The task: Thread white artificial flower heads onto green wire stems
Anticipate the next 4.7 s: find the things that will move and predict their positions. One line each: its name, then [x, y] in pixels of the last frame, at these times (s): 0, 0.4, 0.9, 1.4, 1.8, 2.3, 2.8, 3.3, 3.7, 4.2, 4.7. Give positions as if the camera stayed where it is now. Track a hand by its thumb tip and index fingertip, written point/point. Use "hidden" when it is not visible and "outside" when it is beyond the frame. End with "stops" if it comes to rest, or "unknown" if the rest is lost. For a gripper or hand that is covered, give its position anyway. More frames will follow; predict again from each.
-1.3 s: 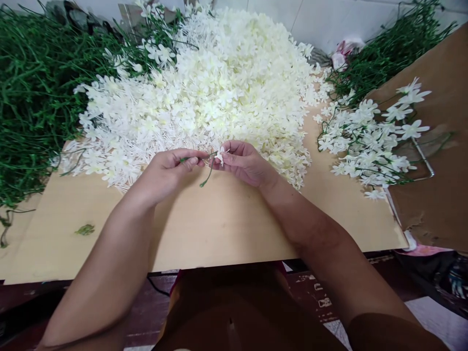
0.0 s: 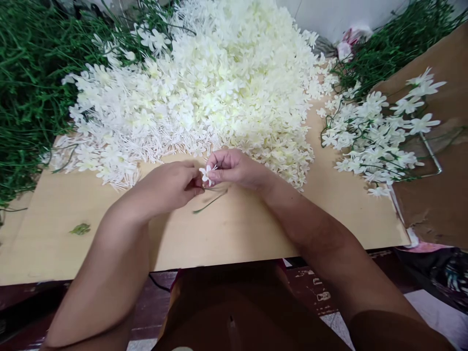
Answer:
forked green wire stem: [211, 199] [189, 186] [189, 184] [193, 186] [195, 186] [195, 186] [195, 185] [197, 182] [194, 186] [193, 184] [196, 186]
white artificial flower head: [206, 175] [208, 178] [219, 157] [212, 160] [209, 162] [209, 170] [214, 160] [209, 162] [207, 164] [208, 162] [211, 165]
left hand: [200, 188]/[196, 190] [209, 168]/[202, 164] [208, 169]/[203, 169] [207, 167]/[201, 175] [198, 166]/[200, 175] [199, 168]/[202, 177] [209, 164]/[209, 167] [211, 160]/[200, 168] [214, 159]/[198, 171] [203, 165]/[199, 172] [205, 168]/[203, 174]
right hand: [206, 180]/[210, 174] [209, 185]/[212, 178] [218, 157]/[222, 157] [205, 168]/[216, 162] [200, 168]/[215, 164] [201, 177]/[214, 168] [208, 169]/[219, 160] [201, 170]/[214, 161] [198, 170]/[212, 163] [199, 170]/[212, 162] [203, 176]/[215, 164]

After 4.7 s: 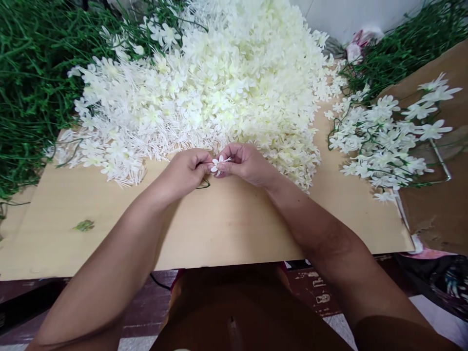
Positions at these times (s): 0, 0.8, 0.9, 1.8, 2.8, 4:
forked green wire stem: [203, 185] [201, 182] [201, 182] [205, 183] [201, 147] [204, 194]
white artificial flower head: [218, 165] [217, 160] [217, 162] [216, 166] [231, 147] [230, 208]
left hand: [212, 167]/[209, 173] [224, 163]/[212, 173] [226, 161]/[209, 173] [227, 163]/[207, 175] [196, 140]/[193, 144] [215, 171]/[211, 174]
right hand: [212, 175]/[222, 164] [209, 165]/[222, 159] [209, 167]/[222, 161] [209, 175]/[223, 165] [230, 144]/[235, 142] [222, 163]/[217, 164]

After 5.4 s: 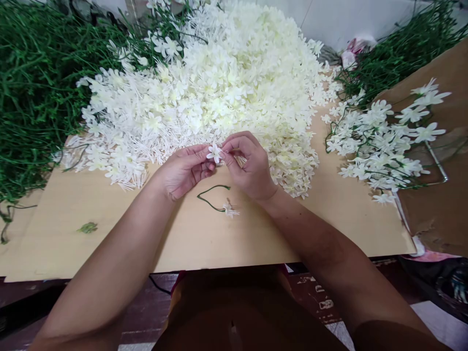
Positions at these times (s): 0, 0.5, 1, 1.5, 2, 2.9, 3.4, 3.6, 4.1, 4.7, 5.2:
forked green wire stem: [205, 196] [205, 196] [205, 196] [205, 196] [205, 196] [205, 196] [212, 198] [211, 203] [206, 174] [204, 178] [204, 180]
white artificial flower head: [230, 210] [230, 210] [230, 210] [230, 210] [230, 210] [230, 210] [230, 211] [226, 211] [228, 180] stops
white artificial flower head: [215, 153] [214, 152] [215, 155] [216, 153] [216, 153] [217, 157] [226, 151] [225, 148] [225, 151] [222, 152] [221, 157]
left hand: [221, 151]/[211, 153] [225, 154]/[219, 153] [224, 159]/[220, 147] [223, 159]/[221, 146] [219, 159]/[222, 144] [218, 158]/[221, 141] [225, 191]/[225, 188] [223, 183]/[224, 190] [214, 157]/[213, 155] [216, 157]/[210, 158] [219, 158]/[211, 160]
right hand: [225, 153]/[224, 155] [223, 154]/[223, 158] [221, 155]/[222, 159] [223, 152]/[226, 156] [222, 155]/[224, 159] [220, 157]/[223, 159] [228, 147]/[234, 147] [229, 148]/[227, 141] [227, 151]/[230, 148] [222, 151]/[227, 150] [213, 157]/[223, 153]

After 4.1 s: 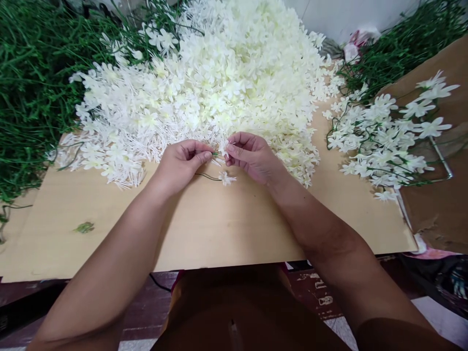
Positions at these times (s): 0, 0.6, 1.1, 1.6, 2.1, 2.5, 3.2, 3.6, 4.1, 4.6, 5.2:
forked green wire stem: [205, 172] [202, 176] [203, 178] [203, 181] [202, 182] [203, 184] [205, 178] [201, 178] [203, 177] [208, 172] [208, 172]
white artificial flower head: [227, 178] [224, 175] [224, 177] [220, 179] [218, 179] [221, 181] [223, 173] [220, 178] [222, 175] [219, 172] [219, 172]
white artificial flower head: [223, 148] [220, 150] [220, 155] [219, 158] [217, 160] [214, 162] [218, 156] [218, 158] [221, 154] [221, 153] [215, 154]
left hand: [213, 155]/[212, 153] [215, 154]/[209, 156] [217, 156]/[210, 158] [219, 158]/[212, 161] [217, 160]/[211, 163] [213, 162]/[210, 165] [216, 157]/[209, 169] [209, 158]/[207, 168] [210, 156]/[205, 168] [228, 161]/[213, 159] [214, 159]/[208, 159]
right hand: [225, 148]/[228, 145] [220, 149]/[226, 148] [211, 155]/[221, 151] [209, 161]/[224, 157] [209, 168]/[223, 161] [207, 169]/[222, 164] [209, 161]/[222, 155] [214, 161]/[215, 159] [213, 161]/[221, 159] [210, 159]/[223, 157] [208, 162]/[217, 158]

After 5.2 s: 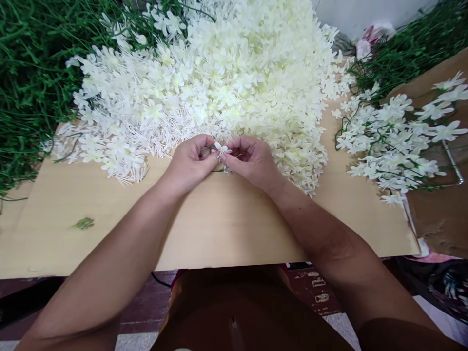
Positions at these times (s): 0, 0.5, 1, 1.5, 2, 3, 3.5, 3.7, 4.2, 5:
white artificial flower head: [227, 170] [228, 171] [229, 172] [235, 176] stops
white artificial flower head: [222, 150] [224, 150] [227, 153] [232, 149] [232, 152] [229, 153] [228, 151] [228, 153] [228, 156] [229, 157]
left hand: [222, 156]/[215, 156] [225, 158]/[218, 159] [226, 162]/[220, 164] [231, 145]/[218, 163] [233, 149]/[215, 165] [234, 147]/[215, 164] [234, 148]/[212, 165] [233, 148]/[210, 165] stops
right hand: [216, 158]/[224, 155] [218, 157]/[226, 158] [224, 159]/[231, 158] [227, 153]/[234, 153] [231, 154]/[235, 153] [221, 155]/[231, 156] [219, 160]/[227, 154] [217, 158]/[226, 155] [218, 164]/[231, 160] [219, 163]/[233, 161]

